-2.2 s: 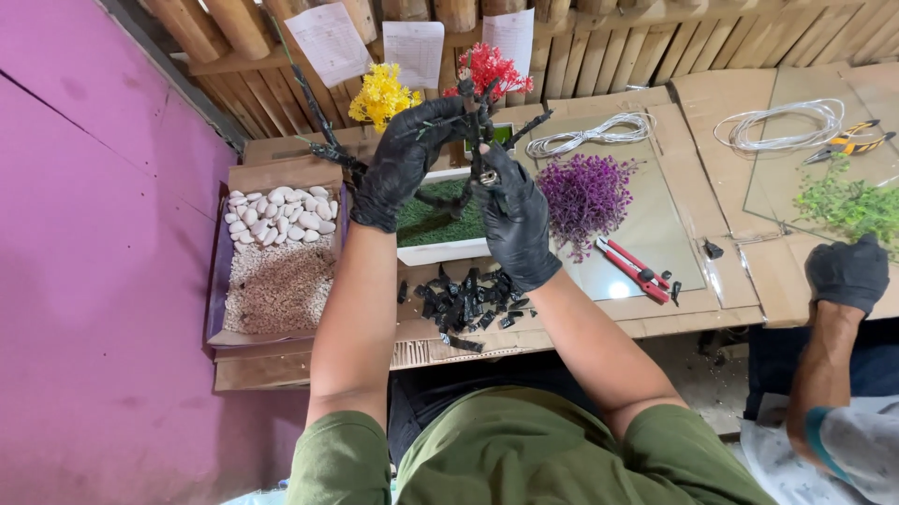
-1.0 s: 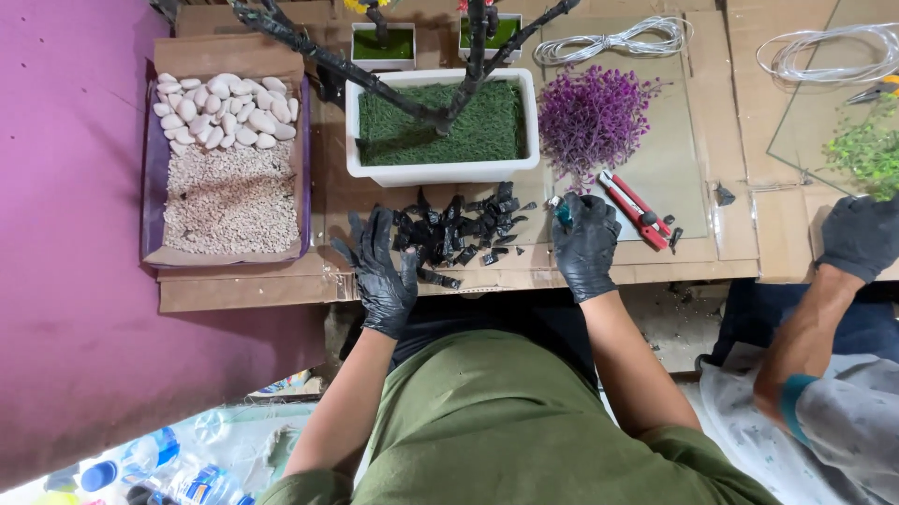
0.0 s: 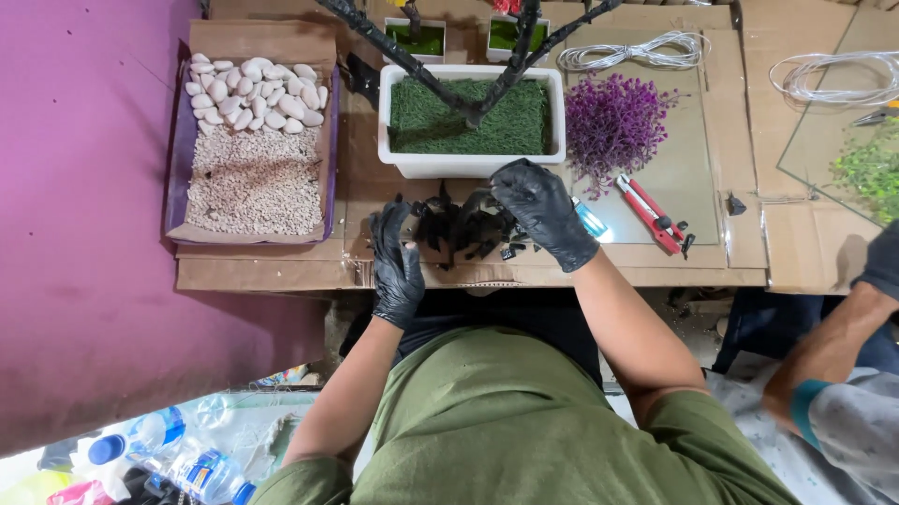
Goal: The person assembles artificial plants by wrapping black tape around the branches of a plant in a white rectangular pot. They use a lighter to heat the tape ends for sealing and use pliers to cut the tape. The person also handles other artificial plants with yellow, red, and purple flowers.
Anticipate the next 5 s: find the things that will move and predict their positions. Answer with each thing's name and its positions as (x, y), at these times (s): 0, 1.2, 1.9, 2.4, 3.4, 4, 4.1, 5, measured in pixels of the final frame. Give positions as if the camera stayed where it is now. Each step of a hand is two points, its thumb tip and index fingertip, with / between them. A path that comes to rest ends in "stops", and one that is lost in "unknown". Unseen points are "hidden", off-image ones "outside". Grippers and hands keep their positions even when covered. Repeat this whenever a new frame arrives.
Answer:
black tape strip: hidden (505, 170) (529, 196) (542, 213) (524, 163) (557, 168) stops
left hand: (410, 241)/(410, 205) (489, 159)/(496, 162) (523, 187)/(522, 183) (519, 183)/(521, 199) (495, 159)/(497, 144) (535, 179)/(538, 162) (551, 207)/(548, 176) (507, 174)/(501, 128)
right hand: (485, 189)/(488, 183) (520, 173)/(523, 158) (532, 190)/(527, 191) (545, 199)/(539, 197) (545, 166)/(547, 155) (582, 133)/(576, 127) (594, 112)/(588, 110) (577, 133)/(594, 113)

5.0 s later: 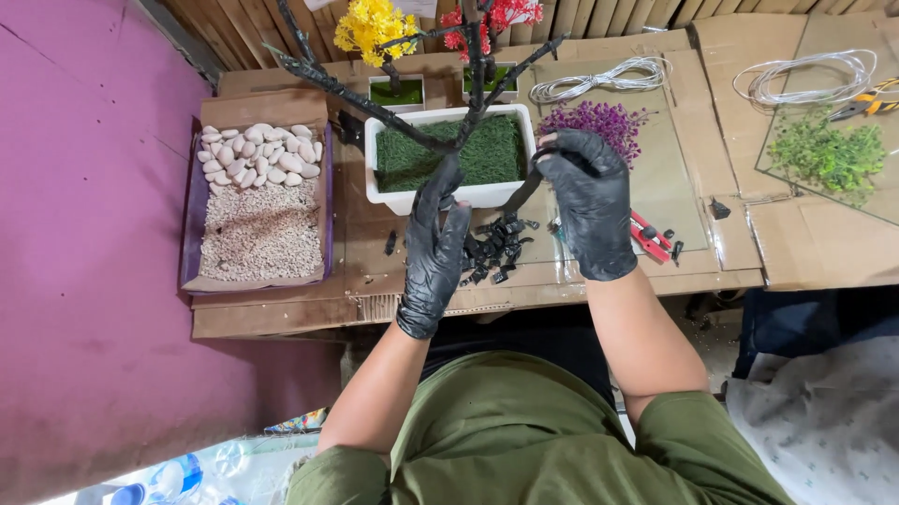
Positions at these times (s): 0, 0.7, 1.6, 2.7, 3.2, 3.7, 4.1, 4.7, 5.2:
black tape strip: (525, 189) (507, 143) (470, 26) (455, 27) (462, 34) (474, 37) (486, 38) (486, 24) outside
left hand: (471, 199)/(465, 160) (504, 140)/(497, 119) (460, 28)/outside outside outside outside (458, 1)/outside (459, 5)/(464, 6) (457, 15)/outside
right hand: (535, 157)/(549, 138) (509, 162)/(513, 112) (473, 66)/(467, 28) (481, 63)/(487, 44) (479, 72)/(492, 58) (487, 55)/(498, 52) (506, 44)/(517, 34) (509, 16)/(511, 7) outside

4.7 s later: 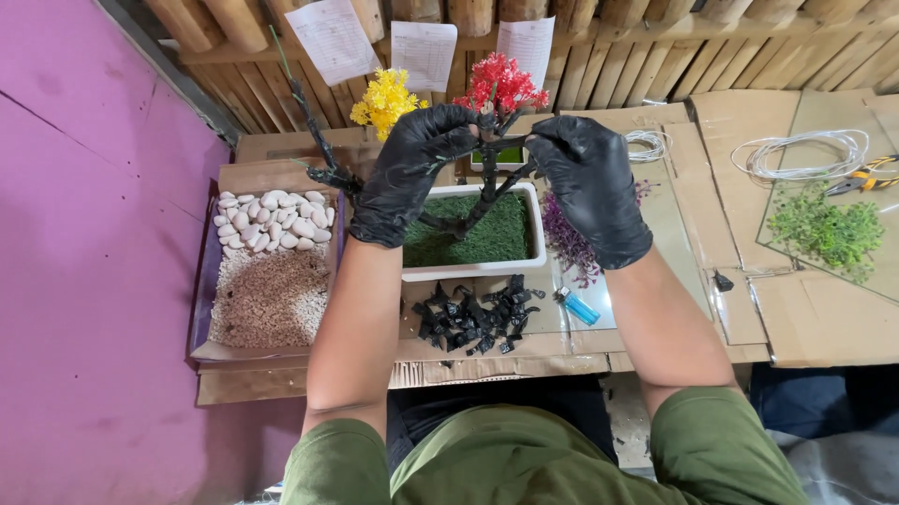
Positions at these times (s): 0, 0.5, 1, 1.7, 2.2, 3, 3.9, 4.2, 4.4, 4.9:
black tape strip: (507, 142) (494, 113) (488, 104) (477, 98) (460, 59) (529, 57) (485, 148) (481, 156) (477, 166) (480, 156)
left hand: (482, 125)/(487, 125) (480, 134)/(488, 115) (481, 132)/(491, 114) (483, 135)/(488, 118) (485, 133)/(490, 117) (485, 133)/(488, 117) (483, 129)/(486, 117) (441, 153)/(448, 132) (483, 181)/(482, 163) (472, 157)/(468, 145)
right hand: (529, 137)/(531, 127) (487, 106)/(482, 94) (471, 98)/(463, 86) (470, 88)/(489, 111) (479, 90)/(479, 89) (499, 93)/(502, 93) (465, 195)/(474, 194) (460, 192)/(468, 191) (459, 189)/(463, 184) (470, 190)/(472, 181)

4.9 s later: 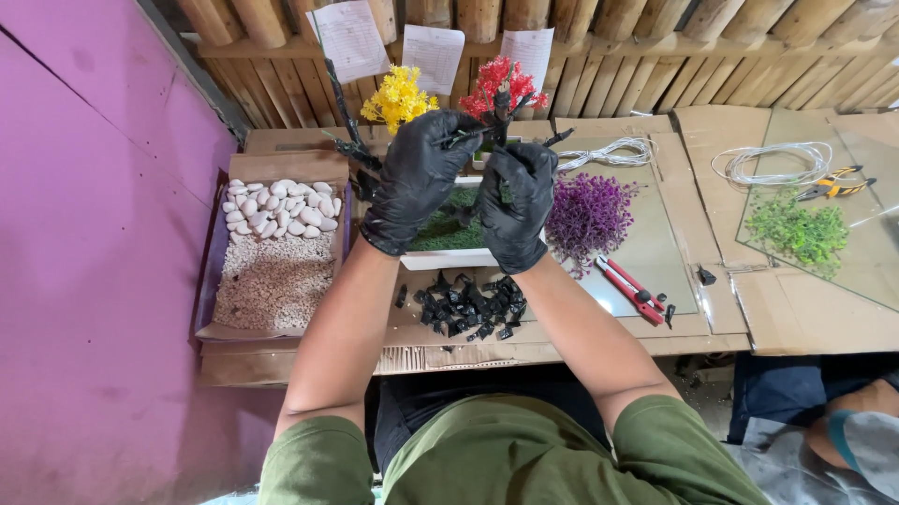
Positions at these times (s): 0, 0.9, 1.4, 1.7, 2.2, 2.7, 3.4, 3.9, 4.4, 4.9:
black tape strip: (497, 129) (499, 103) (500, 79) (499, 75) (497, 69) (500, 66) (521, 60) (523, 92) (502, 96) (502, 94)
left hand: (490, 130)/(486, 120) (474, 80)/(481, 83) (512, 47)/(487, 57) (505, 18)/(487, 25) (492, 72)/(489, 71) (502, 74)/(496, 73) (498, 85)/(500, 78) (498, 81)/(503, 76) (495, 52)/(495, 56) (492, 78)/(486, 82)
right hand: (487, 161)/(490, 151) (566, 145)/(561, 132) (490, 76)/(480, 69) (491, 77)/(479, 64) (487, 60)/(479, 59) (490, 56)/(488, 58) (539, 33)/(538, 40) (537, 109)/(538, 96) (499, 138)/(508, 123) (490, 135)/(498, 116)

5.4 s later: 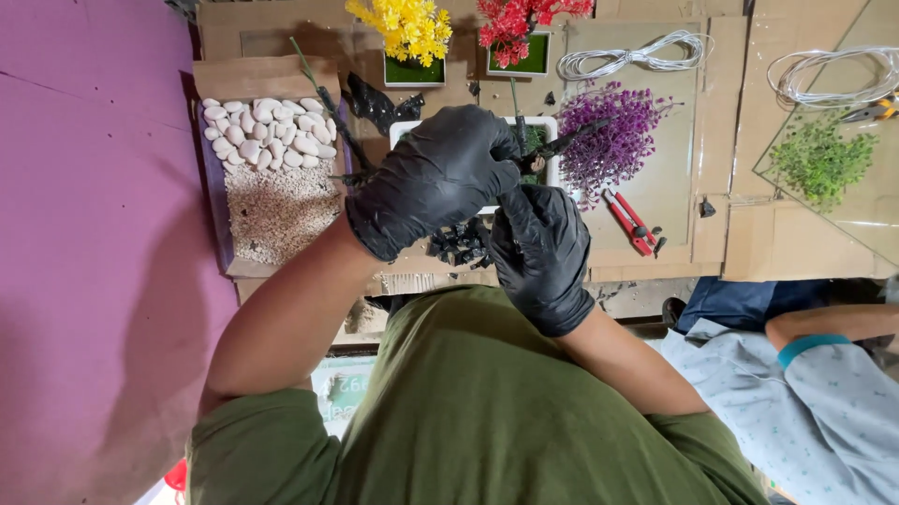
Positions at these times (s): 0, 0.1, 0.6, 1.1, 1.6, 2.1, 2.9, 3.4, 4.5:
black tape strip: (525, 168) (527, 164) (522, 165) (528, 155) (528, 136) (527, 115) (549, 146) (544, 172) (524, 162)
left hand: (524, 164)/(513, 161) (522, 162)/(510, 160) (516, 167)/(499, 172) (507, 131)/(509, 116) (507, 111)/(527, 59) (500, 90)/(541, 33) (513, 153)/(523, 131) (508, 148)/(509, 135) (500, 138)/(489, 141)
right hand: (501, 211)/(503, 180) (505, 216)/(503, 177) (563, 213)/(551, 199) (620, 109)/(611, 97) (538, 124)/(519, 124) (534, 115)/(504, 104) (573, 142)/(567, 139) (540, 183)/(551, 184) (570, 185)/(572, 164)

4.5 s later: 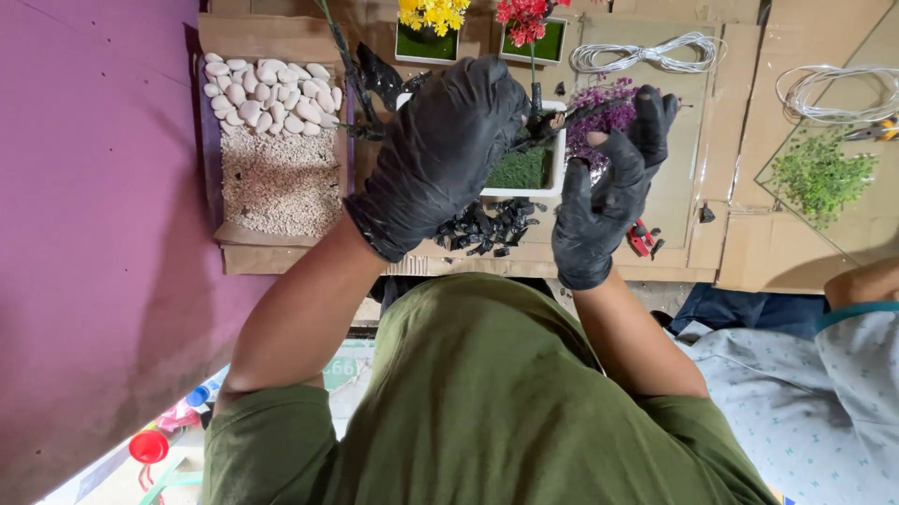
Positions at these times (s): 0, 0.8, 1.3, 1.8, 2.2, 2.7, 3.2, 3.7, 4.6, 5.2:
black tape strip: (537, 129) (546, 128) (561, 124) (547, 135) (535, 141) (537, 130) (543, 128) (544, 126) (529, 119) (541, 137)
left hand: (515, 102)/(502, 103) (542, 129)/(550, 104) (546, 130)/(555, 109) (535, 126)/(552, 103) (527, 128)/(523, 127) (537, 129)/(529, 124) (536, 130)/(532, 117) (516, 124)/(528, 91) (494, 173)/(478, 146) (549, 156)/(538, 129)
right hand: (583, 157)/(586, 134) (578, 136)/(581, 134) (572, 130)/(575, 121) (562, 146)/(569, 141) (528, 150)/(536, 147) (545, 192)/(524, 169) (531, 216)/(504, 203) (599, 148)/(594, 120) (540, 112)/(537, 91) (518, 130)/(532, 96)

